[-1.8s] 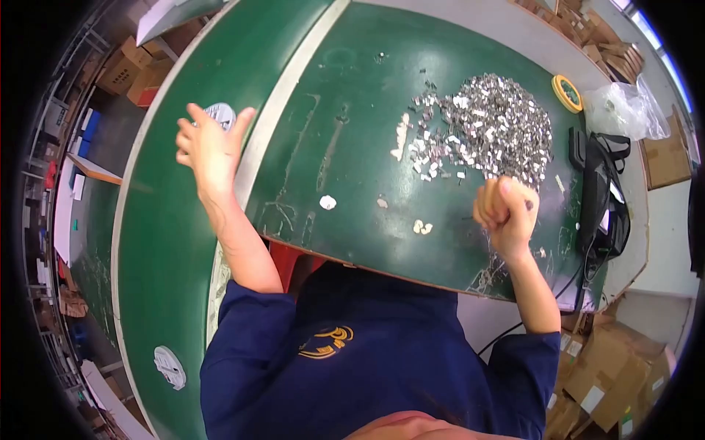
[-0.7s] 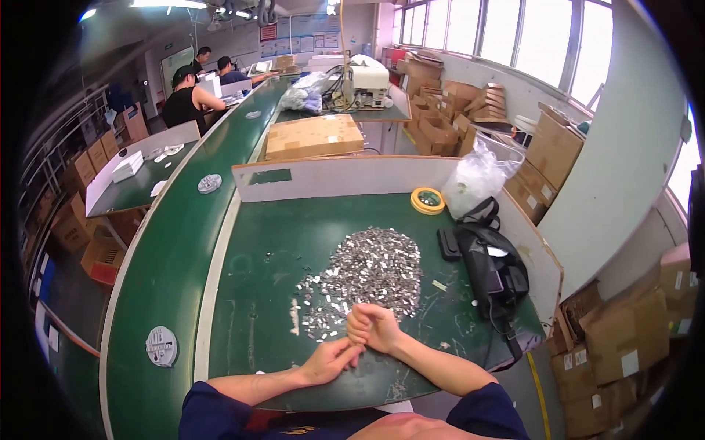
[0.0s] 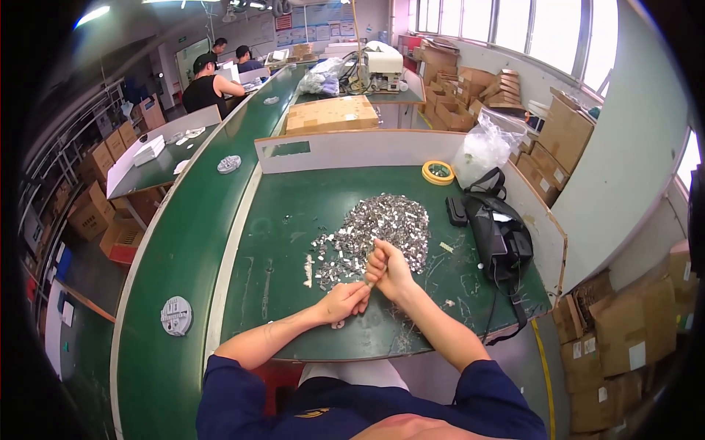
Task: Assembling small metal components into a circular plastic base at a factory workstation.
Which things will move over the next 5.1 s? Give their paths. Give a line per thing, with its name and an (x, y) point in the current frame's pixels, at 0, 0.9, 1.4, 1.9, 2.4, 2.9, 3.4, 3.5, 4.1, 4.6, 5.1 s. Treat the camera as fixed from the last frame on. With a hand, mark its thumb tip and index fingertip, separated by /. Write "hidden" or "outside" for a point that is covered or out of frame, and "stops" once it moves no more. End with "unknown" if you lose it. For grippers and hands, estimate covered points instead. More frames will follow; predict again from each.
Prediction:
round grey plastic base: (229, 164) (229, 164) (229, 164) (229, 164) (229, 164) (245, 168) (302, 242) (310, 267) (346, 315) (347, 318) (348, 321)
small screwdriver with taped handle: (369, 284) (372, 292) (373, 298) (394, 300) (390, 307) (392, 275) (380, 283) (375, 289) (401, 286) (391, 298) (383, 301)
small metal clip: hidden hidden hidden hidden hidden hidden hidden hidden (373, 295) (358, 313) (355, 315)
left hand: (367, 288)/(361, 304) (370, 296)/(366, 313) (372, 300)/(366, 319) (331, 269)/(321, 278) (235, 196)/(225, 185) (232, 189)/(232, 184) (293, 293)/(290, 284) (301, 315)/(298, 307) (334, 342)/(335, 333) (348, 325)/(351, 316) (349, 325)/(351, 317)
right hand: (377, 238)/(384, 258) (373, 250)/(385, 267) (375, 256)/(388, 274) (393, 255)/(409, 273) (398, 264)/(411, 283) (377, 273)/(374, 276) (369, 288)/(361, 281) (368, 291)/(360, 285) (378, 298)/(374, 293) (367, 312)/(364, 309) (362, 315)/(362, 313)

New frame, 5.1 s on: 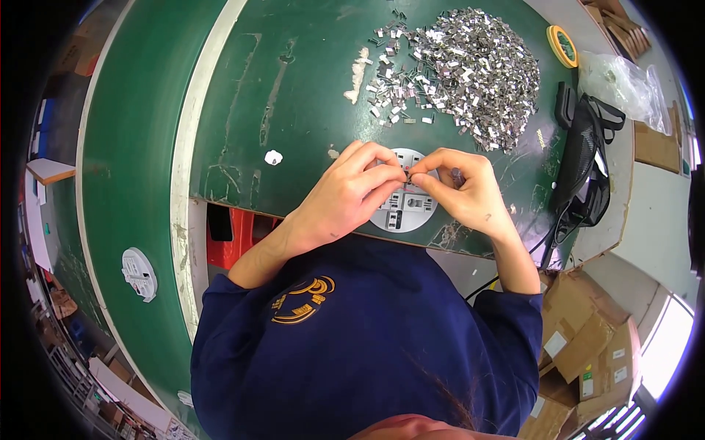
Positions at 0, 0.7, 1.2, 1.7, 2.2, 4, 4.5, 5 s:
small screwdriver with taped handle: (456, 177) (429, 212) (417, 203) (494, 180) (477, 187) (465, 220) (460, 222) (441, 212)
small metal clip: hidden hidden hidden hidden hidden (418, 193) (416, 195) (402, 189)
left hand: (393, 187)/(401, 178) (385, 185)/(388, 175) (385, 186)/(389, 174) (394, 234)/(400, 152) (393, 235)/(397, 156) unknown
right hand: (418, 180)/(418, 176) (409, 190)/(410, 182) (410, 196)/(410, 186) (476, 147)/(462, 199) (450, 175)/(461, 203) (428, 200)/(431, 194) (426, 201)/(427, 195) (417, 195)/(413, 188)

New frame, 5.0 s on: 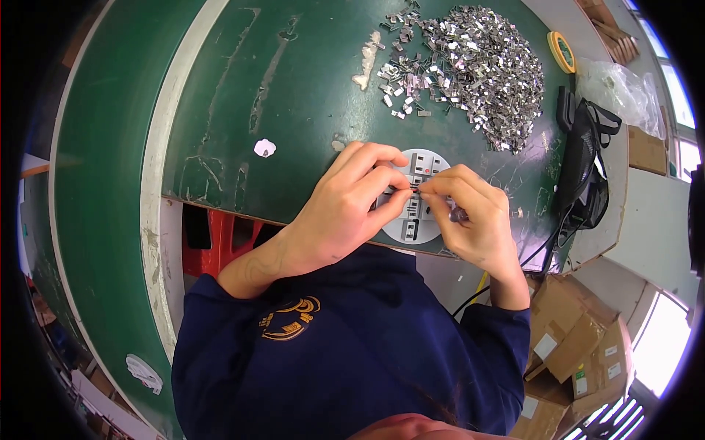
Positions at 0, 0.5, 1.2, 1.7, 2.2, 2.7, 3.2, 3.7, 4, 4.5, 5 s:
round grey plastic base: (415, 198) (413, 199) (414, 199) (418, 193) (76, 86) hidden hidden hidden hidden hidden hidden
small screwdriver with taped handle: (458, 214) (443, 209) (522, 233) (551, 196) (488, 159) (457, 163) (465, 143) (463, 150) (466, 161) (449, 179) (447, 180)
left hand: (401, 195)/(401, 187) (401, 194)/(400, 186) (404, 243)/(416, 151) (405, 236)/(417, 145) (181, 71)/(114, 74) (451, 176)/(439, 149) (447, 160)/(435, 154) (438, 165)/(428, 167) (442, 164)/(430, 179) (419, 194)/(405, 202) (415, 194)/(406, 203)
right hand: (430, 196)/(428, 188) (427, 197)/(427, 190) (497, 216)/(480, 240) (530, 190)/(504, 216) (541, 133)/(521, 170) (511, 119)/(497, 155) (507, 119)/(495, 143) (496, 127)/(477, 148) (495, 136)/(471, 157) (468, 146)/(449, 171) (476, 148)/(462, 173)

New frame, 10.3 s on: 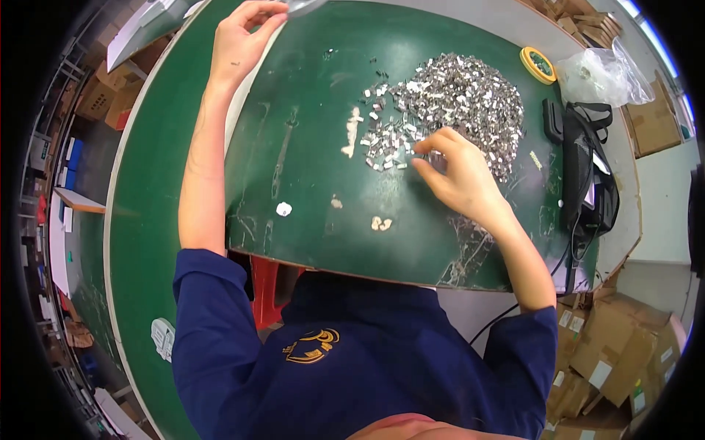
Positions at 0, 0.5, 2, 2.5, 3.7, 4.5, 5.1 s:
round grey plastic base: (302, 4) (390, 232) (394, 240) (395, 240) hidden (403, 240) (404, 240)
small screwdriver with taped handle: (437, 161) (478, 178) (469, 214) (461, 205) (422, 257) (473, 201) (492, 186)
small metal clip: hidden (447, 177) (416, 220) (415, 220) (402, 226) hidden hidden
left hand: (278, 17)/(280, 9) (348, 249)/(358, 246) (397, 230)/(401, 220) (397, 232)/(403, 221) unknown
right hand: (422, 160)/(423, 154) (449, 182)/(449, 174) (428, 220)/(426, 216) (424, 216)/(423, 213) (420, 238)/(411, 232) (447, 168)/(453, 227) (441, 172)/(450, 207)

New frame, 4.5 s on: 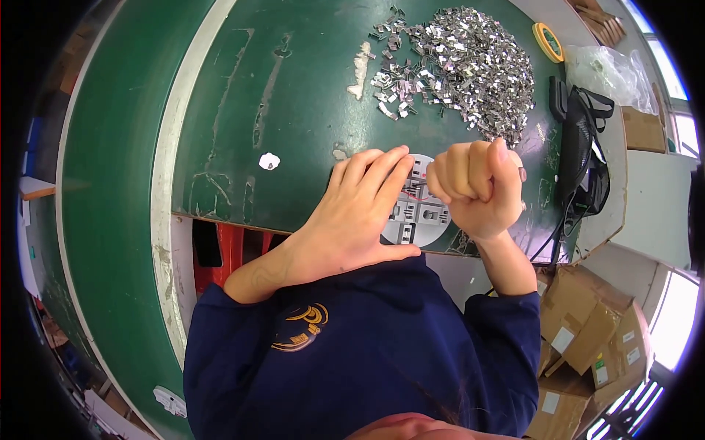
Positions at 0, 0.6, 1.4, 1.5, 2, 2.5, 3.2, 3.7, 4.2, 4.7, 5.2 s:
small screwdriver with taped handle: (520, 174) (547, 164) (490, 190) (496, 199) (477, 227) (472, 228) (448, 221) (439, 203) (426, 214) (526, 205) (491, 224)
small metal clip: hidden hidden (424, 170) (434, 175) (429, 198) (427, 199) (412, 193) (409, 189) (410, 187) hidden hidden
left hand: (409, 250)/(408, 160) (409, 249)/(408, 162) (410, 175)/(417, 161) (418, 183)/(423, 169) (410, 206)/(417, 193) unknown
right hand: (499, 133)/(488, 197) (494, 136)/(491, 175) (430, 180)/(432, 170) (434, 185)/(437, 175) (438, 203)/(444, 197) (435, 205)/(439, 199) (428, 201)/(426, 195) (435, 199)/(428, 192) (434, 206)/(425, 195) (502, 192)/(483, 230) (455, 227)/(476, 230)

